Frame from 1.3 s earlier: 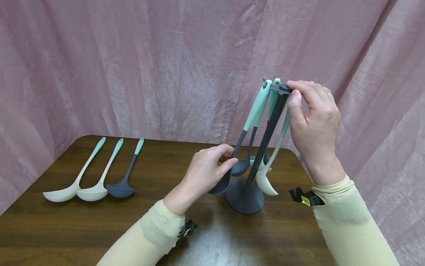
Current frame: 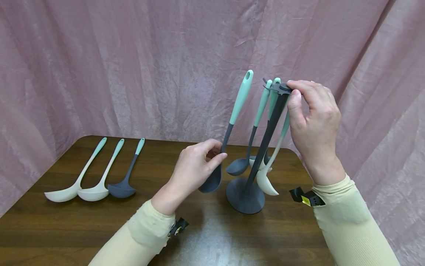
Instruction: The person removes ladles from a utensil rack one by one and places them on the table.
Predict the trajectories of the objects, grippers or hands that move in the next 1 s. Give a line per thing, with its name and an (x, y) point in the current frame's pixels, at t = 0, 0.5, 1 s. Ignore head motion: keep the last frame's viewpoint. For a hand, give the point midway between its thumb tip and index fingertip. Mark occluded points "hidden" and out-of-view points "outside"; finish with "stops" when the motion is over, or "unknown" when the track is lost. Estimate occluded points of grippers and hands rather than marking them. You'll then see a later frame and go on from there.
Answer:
gray ladle with mint handle: (227, 134) (218, 133) hidden
left hand: (223, 154) (214, 151) unknown

